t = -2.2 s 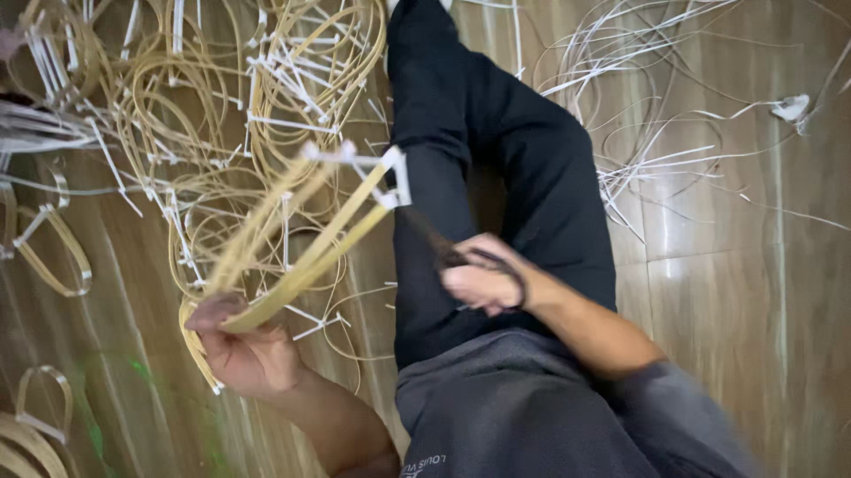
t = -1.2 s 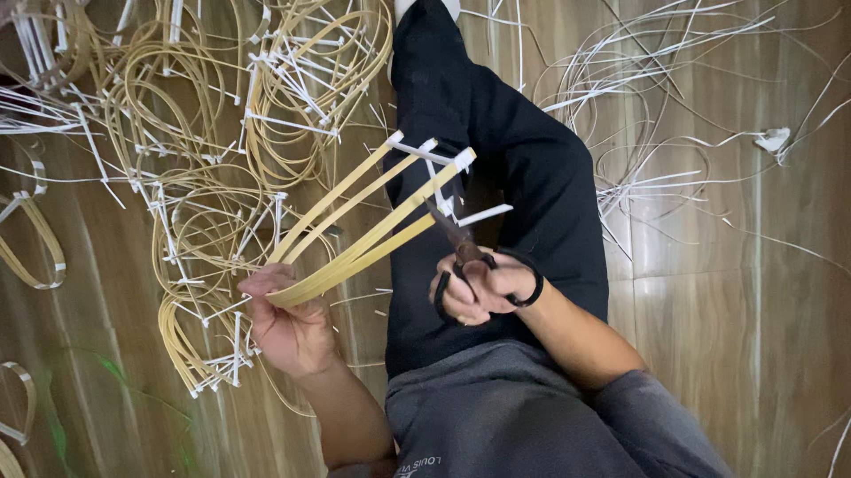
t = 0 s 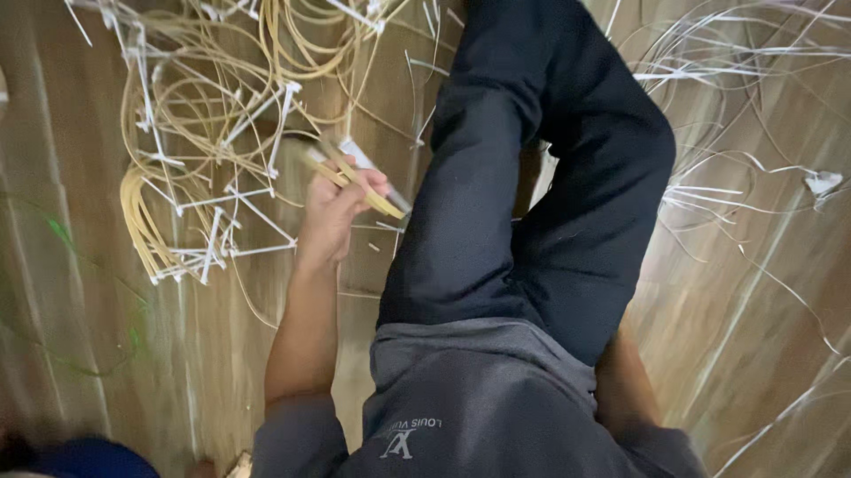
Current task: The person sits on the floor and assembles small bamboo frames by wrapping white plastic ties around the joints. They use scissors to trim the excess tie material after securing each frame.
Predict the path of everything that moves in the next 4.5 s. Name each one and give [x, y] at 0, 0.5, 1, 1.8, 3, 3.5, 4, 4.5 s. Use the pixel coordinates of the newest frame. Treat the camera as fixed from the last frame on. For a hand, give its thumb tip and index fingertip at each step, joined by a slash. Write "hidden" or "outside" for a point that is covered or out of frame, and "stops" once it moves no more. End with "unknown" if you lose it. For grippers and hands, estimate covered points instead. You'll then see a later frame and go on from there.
curved bamboo frame with white ties: [356, 179] [378, 174] [374, 192] [373, 177] [376, 171] [383, 171] [386, 162] [386, 161]
left hand: [359, 181]/[354, 161] [380, 194]/[388, 177] [357, 211]/[365, 219] [360, 191]/[357, 200] [356, 185]/[362, 196] [371, 184]/[377, 192] [377, 171]/[376, 183] [377, 170]/[382, 179]
right hand: [615, 229]/[615, 244] [690, 148]/[706, 130] [378, 172]/[345, 152] [396, 163]/[368, 148] [411, 151]/[373, 144] [400, 175]/[378, 152] [400, 170]/[379, 150] [393, 170]/[377, 152]

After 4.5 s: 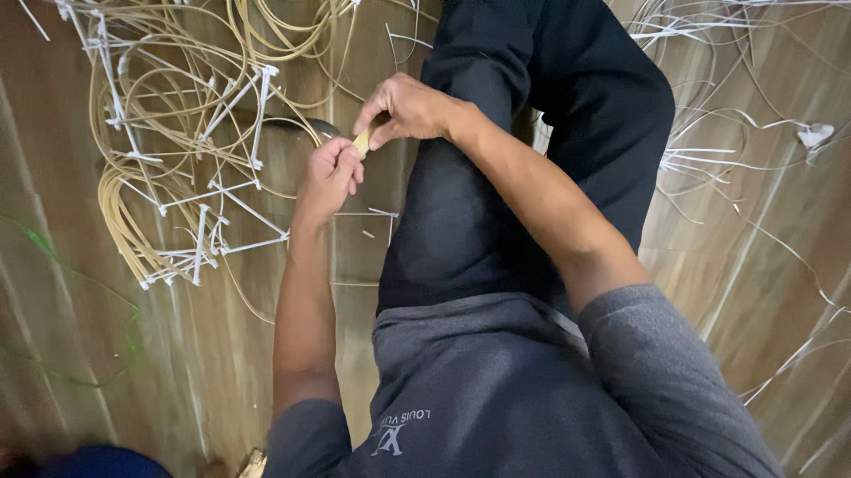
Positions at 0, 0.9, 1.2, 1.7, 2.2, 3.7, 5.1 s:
left hand: [354, 151]/[360, 161] [353, 134]/[352, 156] [351, 130]/[351, 151] [349, 146]/[352, 150] [330, 149]/[324, 138] [335, 154]/[351, 162] [351, 158]/[357, 171]
right hand: [370, 151]/[352, 132] [365, 149]/[348, 132] [364, 146]/[350, 130] [373, 133]/[359, 109] [369, 144]/[362, 142] [375, 149]/[364, 136] [382, 160]/[365, 141]

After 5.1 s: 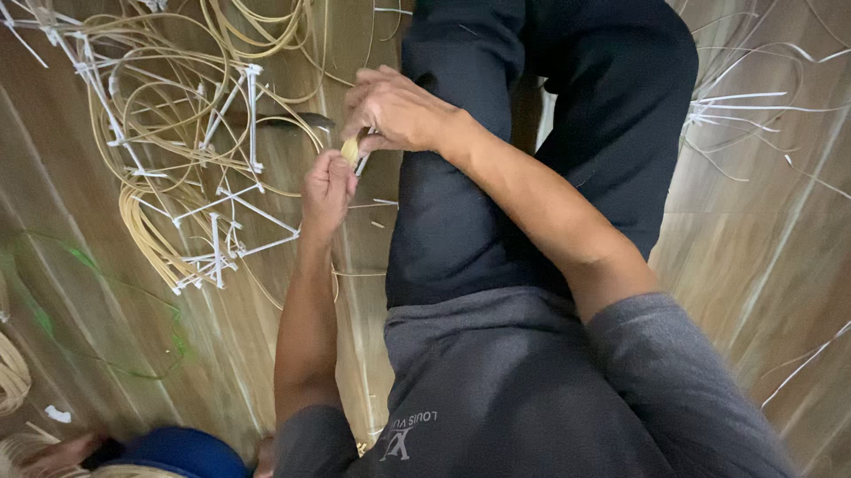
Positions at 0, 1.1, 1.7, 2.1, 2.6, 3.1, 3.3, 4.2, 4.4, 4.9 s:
curved bamboo frame with white ties: [351, 150] [343, 129] [345, 122] [335, 136] [341, 111] [335, 108] [390, 69] [327, 42] [303, 37] [320, 27]
long white plastic tie strip: hidden hidden hidden hidden outside outside [480, 83] [471, 190] [533, 182] [601, 154]
left hand: [344, 158]/[354, 169] [311, 157]/[327, 181] [320, 165]/[334, 187] [312, 183]/[330, 197] [316, 166]/[333, 183] [312, 169]/[330, 187] [350, 151]/[363, 159] [287, 103]/[311, 139] [264, 101]/[291, 129] [278, 90]/[299, 119]
right hand: [368, 159]/[347, 142] [410, 95]/[392, 57] outside outside outside outside [552, 138]/[531, 147] [539, 222]/[529, 237] [637, 211]/[617, 224] [691, 166]/[669, 178]

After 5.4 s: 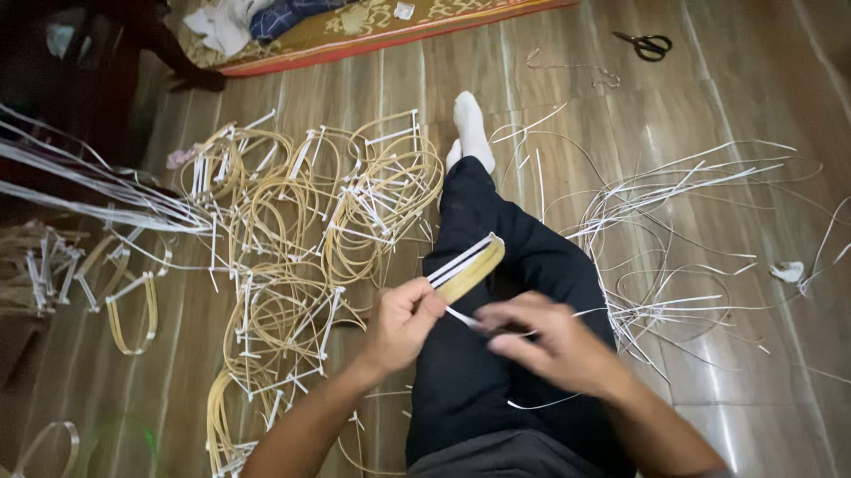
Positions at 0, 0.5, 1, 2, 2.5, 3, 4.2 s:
curved bamboo frame with white ties: [463, 272] [464, 277] [466, 286] [467, 289] [492, 327] [467, 335] [426, 270]
long white plastic tie strip: [476, 325] [598, 359] [583, 342] [576, 344] [603, 363] [503, 419] [397, 356]
left hand: [441, 296]/[439, 309] [429, 300]/[431, 321] [435, 305]/[434, 323] [416, 301]/[420, 322] [439, 304]/[447, 323] [446, 348]/[449, 355] [419, 297]/[416, 307]
right hand: [495, 347]/[485, 318] [463, 326]/[461, 339] [461, 321]/[465, 340] [460, 310]/[455, 316] [448, 281]/[446, 281] [494, 361]/[487, 330] [451, 332]/[453, 314]

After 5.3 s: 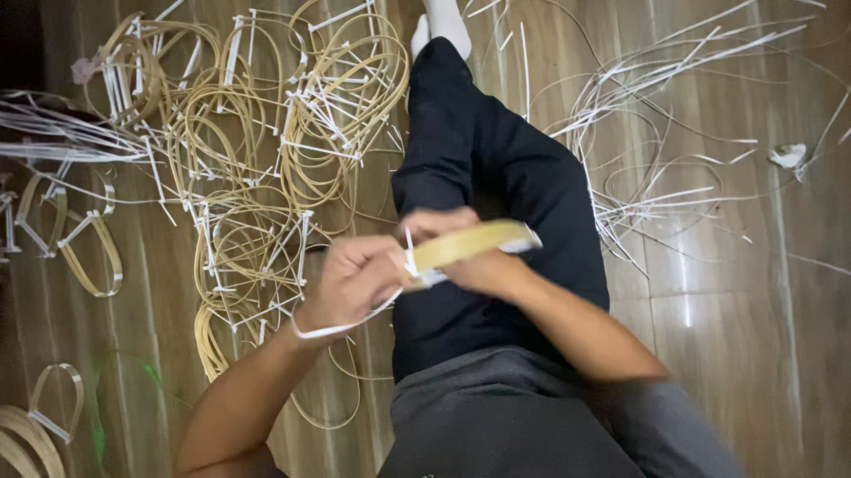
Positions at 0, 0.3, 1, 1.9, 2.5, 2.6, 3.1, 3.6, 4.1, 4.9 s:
curved bamboo frame with white ties: [459, 247] [464, 254] [384, 189] [335, 163] [398, 172] [364, 174] [377, 168] [459, 215] [467, 205] [396, 158]
long white plastic tie strip: [348, 325] [349, 341] [384, 235] [414, 251] [396, 227] [406, 209] [460, 130] [533, 218] [424, 215] [441, 215]
left hand: [398, 257]/[401, 284] [408, 258]/[415, 282] [419, 259]/[415, 262] [402, 249]/[386, 249] [357, 209]/[357, 227] [322, 190]/[325, 208] [331, 216]/[335, 236] [402, 272]/[406, 271] [426, 243]/[433, 252] [408, 226]/[400, 231]
right hand: [409, 246]/[405, 241] [383, 218]/[379, 212] [442, 264]/[435, 222] [431, 268]/[423, 267] [420, 253]/[409, 258] [436, 243]/[425, 246] [476, 280]/[480, 246] [443, 262]/[430, 270] [443, 225]/[439, 201] [449, 242]/[443, 241]

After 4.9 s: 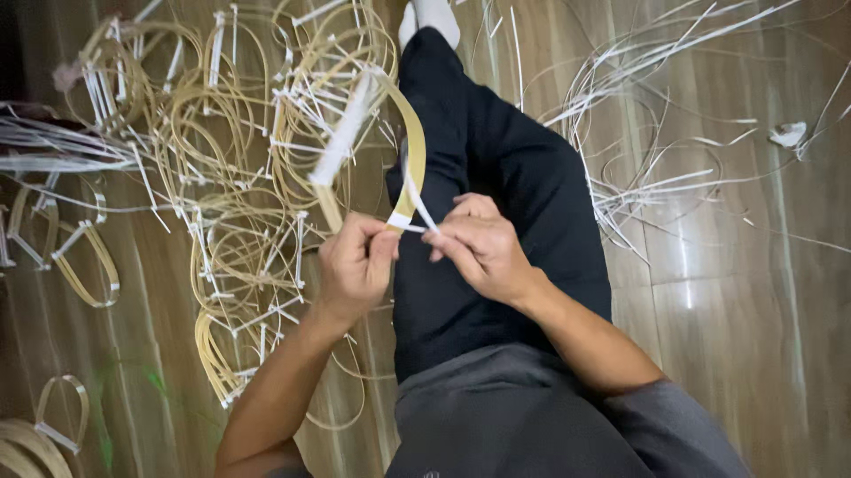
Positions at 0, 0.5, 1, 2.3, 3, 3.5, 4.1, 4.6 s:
curved bamboo frame with white ties: [374, 159] [327, 149] [378, 175] [458, 243] [329, 167] [298, 149] [376, 152] [405, 150]
long white plastic tie strip: [423, 215] [389, 229] [467, 307] [528, 246] [421, 188] [513, 212] [388, 208] [407, 217]
left hand: [390, 228]/[383, 233] [303, 154]/[313, 177] [373, 214]/[372, 219] [420, 257]/[429, 271] [393, 230]/[391, 227] [390, 233]/[374, 237] [347, 171]/[351, 199] [387, 183]/[386, 194]
right hand: [432, 242]/[426, 241] [430, 273]/[423, 267] [620, 303]/[618, 231] [396, 210]/[388, 206] [438, 245]/[420, 243] [463, 254]/[447, 258] [410, 251]/[395, 241] [428, 234]/[423, 190]

